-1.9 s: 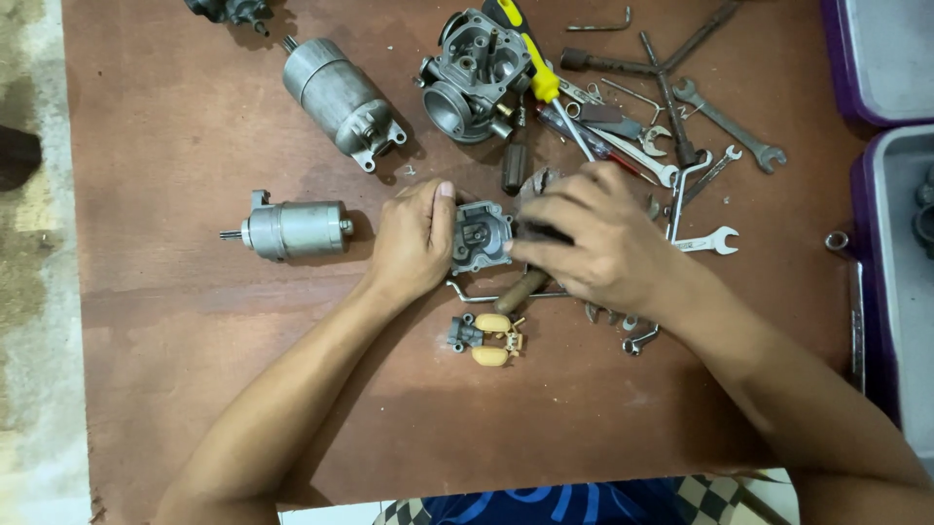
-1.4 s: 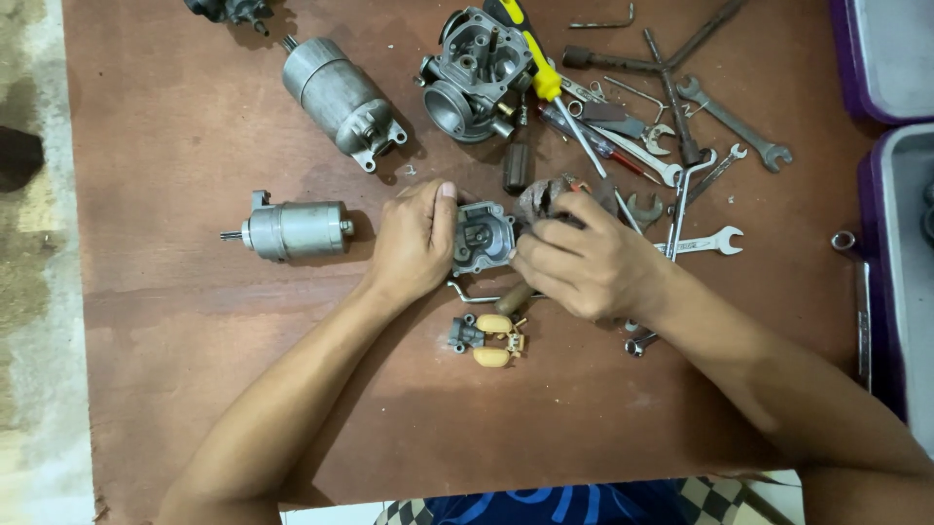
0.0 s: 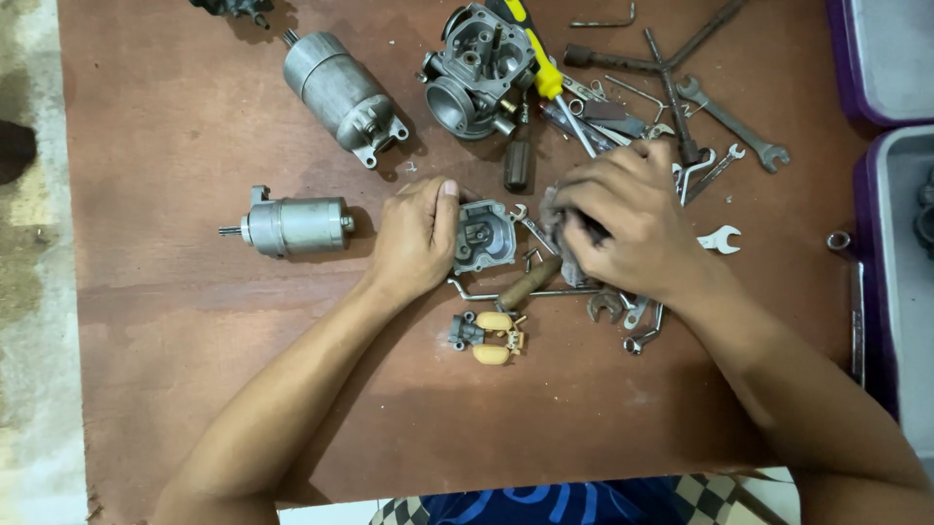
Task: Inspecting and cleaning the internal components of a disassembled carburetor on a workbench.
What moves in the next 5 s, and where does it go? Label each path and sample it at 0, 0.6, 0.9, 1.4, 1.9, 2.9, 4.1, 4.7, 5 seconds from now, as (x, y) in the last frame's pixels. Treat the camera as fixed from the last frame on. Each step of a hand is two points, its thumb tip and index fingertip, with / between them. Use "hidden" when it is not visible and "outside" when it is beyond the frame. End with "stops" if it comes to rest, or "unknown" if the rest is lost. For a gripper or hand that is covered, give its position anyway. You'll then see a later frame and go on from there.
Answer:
dirty grey-brown rag: (569, 236) (537, 241) (536, 236) (539, 232) (536, 230) (558, 181) (535, 178) (554, 209) (552, 205)
left hand: (450, 187)/(460, 209) (454, 189)/(461, 211) (451, 188)/(459, 212) (461, 194)/(459, 222) (468, 186)/(455, 218) (475, 200)/(453, 242) (474, 197)/(456, 228) (456, 184)/(449, 216) (455, 182)/(448, 216)
right hand: (562, 210)/(557, 204) (524, 260)/(516, 254) (529, 262)/(513, 253) (525, 259)/(518, 254) (519, 259)/(514, 250) (599, 149)/(571, 142) (536, 220)/(525, 219) (576, 275)/(559, 260) (574, 257)/(565, 247)

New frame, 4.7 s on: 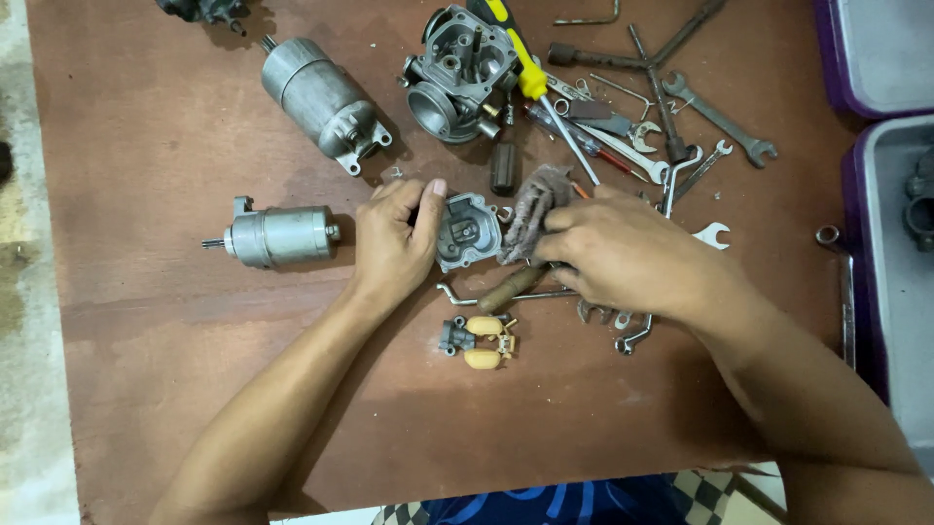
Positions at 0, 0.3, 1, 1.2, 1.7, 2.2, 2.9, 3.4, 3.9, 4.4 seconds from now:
dirty grey-brown rag: (537, 209) (535, 206) (528, 199) (506, 192) stops
wooden-handled screwdriver: (514, 286) (508, 280) (573, 96) (678, 45) (567, 178) (556, 184) stops
right hand: (564, 272)/(546, 256) (562, 254)/(552, 244) (582, 146)/(588, 141) (658, 77)/(664, 76) (523, 234)/(525, 206) (519, 232)/(517, 207) (517, 243)/(512, 218) (517, 241)/(518, 213) stops

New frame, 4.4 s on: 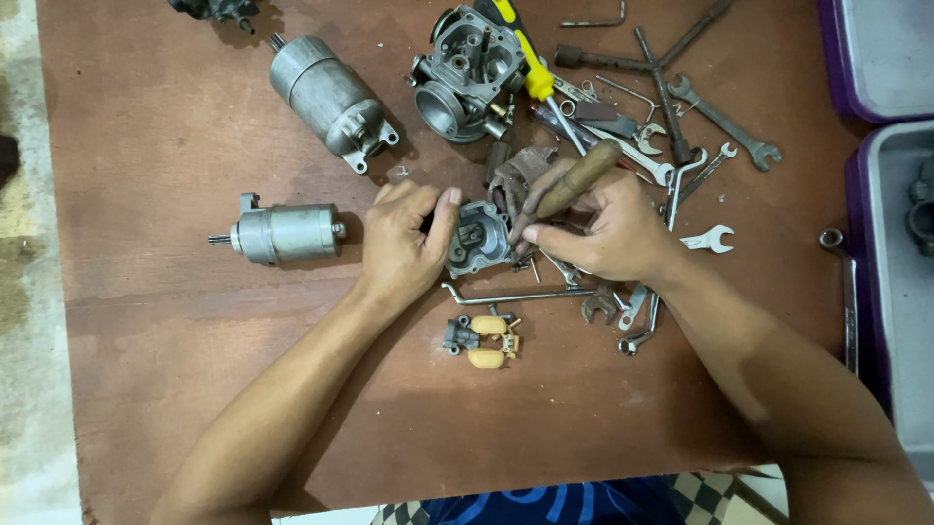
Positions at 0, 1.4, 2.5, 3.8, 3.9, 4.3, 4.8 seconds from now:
wooden-handled screwdriver: (571, 185) (529, 252) (532, 279) (583, 218) (583, 218) (582, 220) (588, 232)
right hand: (528, 240)/(529, 217) (544, 245)/(538, 243) (526, 248)/(532, 243) (531, 254)/(523, 248) (532, 249)/(522, 243) (530, 248)/(518, 244) (534, 248)/(518, 253)

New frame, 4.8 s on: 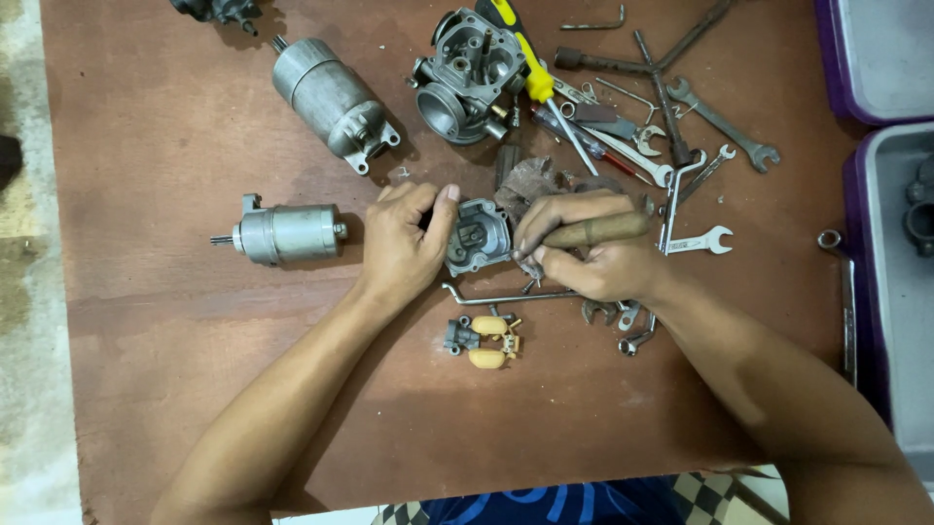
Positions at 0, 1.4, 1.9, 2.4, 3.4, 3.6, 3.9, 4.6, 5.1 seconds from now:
dirty grey-brown rag: (528, 190) (528, 190) (528, 190) (528, 190) (528, 190) (528, 190) (528, 190) (528, 190) (601, 236)
wooden-handled screwdriver: (587, 232) (582, 241) (578, 238) (557, 222) (573, 161) (601, 155) (625, 144) (606, 140) (606, 140)
right hand: (533, 248)/(517, 252) (526, 254)/(518, 262) (521, 249)/(510, 261) (516, 250)/(506, 254) (592, 198)/(628, 207) (629, 180)/(651, 197) (648, 167)/(694, 190) (632, 194)/(634, 182) (623, 214)/(627, 190)

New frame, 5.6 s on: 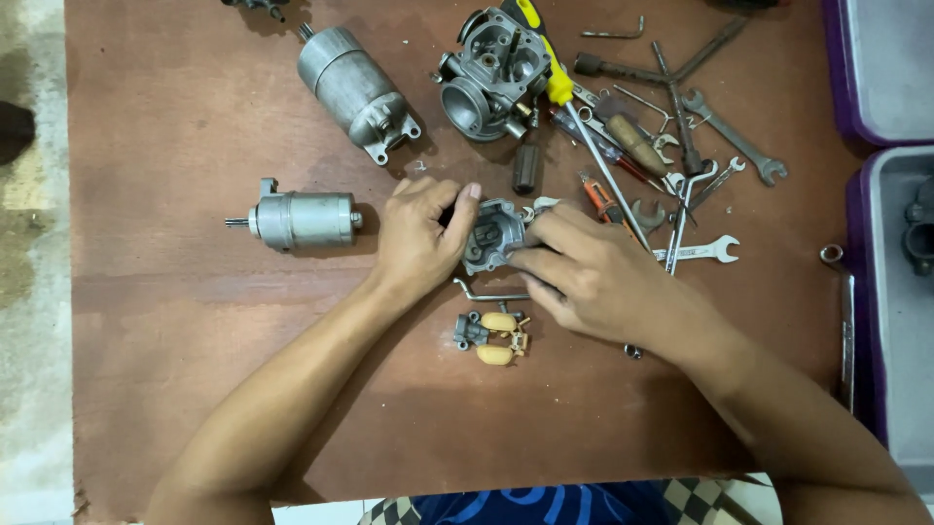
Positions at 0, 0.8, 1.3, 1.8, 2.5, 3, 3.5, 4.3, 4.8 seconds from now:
grey metal carburetor float bowl: (492, 235) (490, 237) (489, 239) (501, 233) (495, 224) (495, 221) (495, 218) (503, 219) (503, 220)
dirty grey-brown rag: (536, 248) (514, 244) (563, 232) (535, 243) (546, 227) (546, 250) (555, 267) (575, 226) (577, 242)
right hand: (521, 268)/(518, 261) (511, 251)/(504, 262) (486, 271)/(479, 274) (523, 249)/(520, 257) (539, 226)/(534, 221) (542, 252)/(539, 257) (542, 266)/(550, 265) (545, 210)/(542, 203) (560, 230)/(555, 221)

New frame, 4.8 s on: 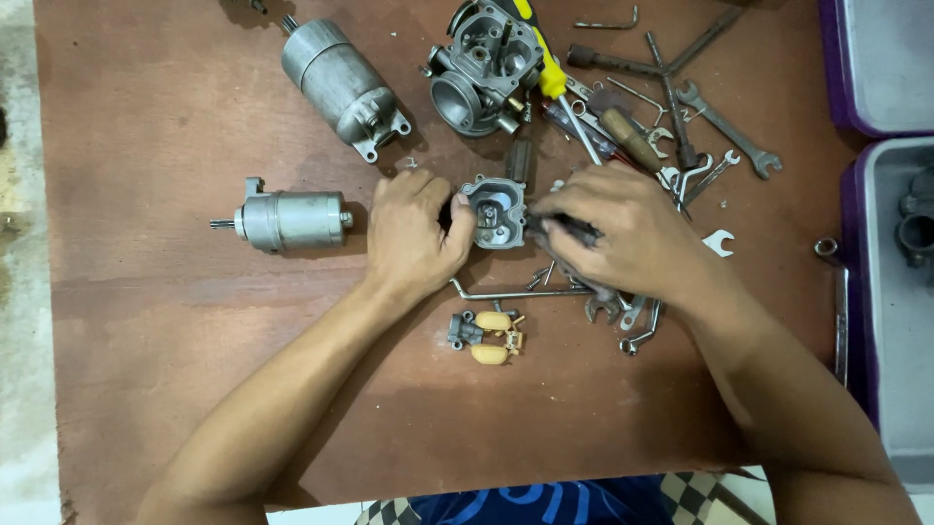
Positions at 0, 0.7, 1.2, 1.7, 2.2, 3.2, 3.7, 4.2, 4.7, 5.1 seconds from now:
dirty grey-brown rag: (569, 236) (561, 252) (557, 260) (562, 247) (556, 265) (556, 265) (556, 265) (556, 265) (539, 251) (532, 237)
left hand: (464, 200)/(449, 215) (466, 202)/(450, 215) (467, 203)/(451, 216) (465, 202)/(450, 216) (463, 196)/(454, 197) (467, 204)/(461, 192) (473, 209)/(463, 195) (483, 204)/(458, 199) stops
right hand: (552, 223)/(546, 214) (535, 208)/(521, 205) (527, 202)/(534, 207) (544, 200)/(572, 193) (539, 224)/(527, 210) (541, 217)/(535, 223) (536, 227)/(537, 219) (534, 212)/(529, 210) (520, 213)/(527, 209) (529, 214)/(536, 209)

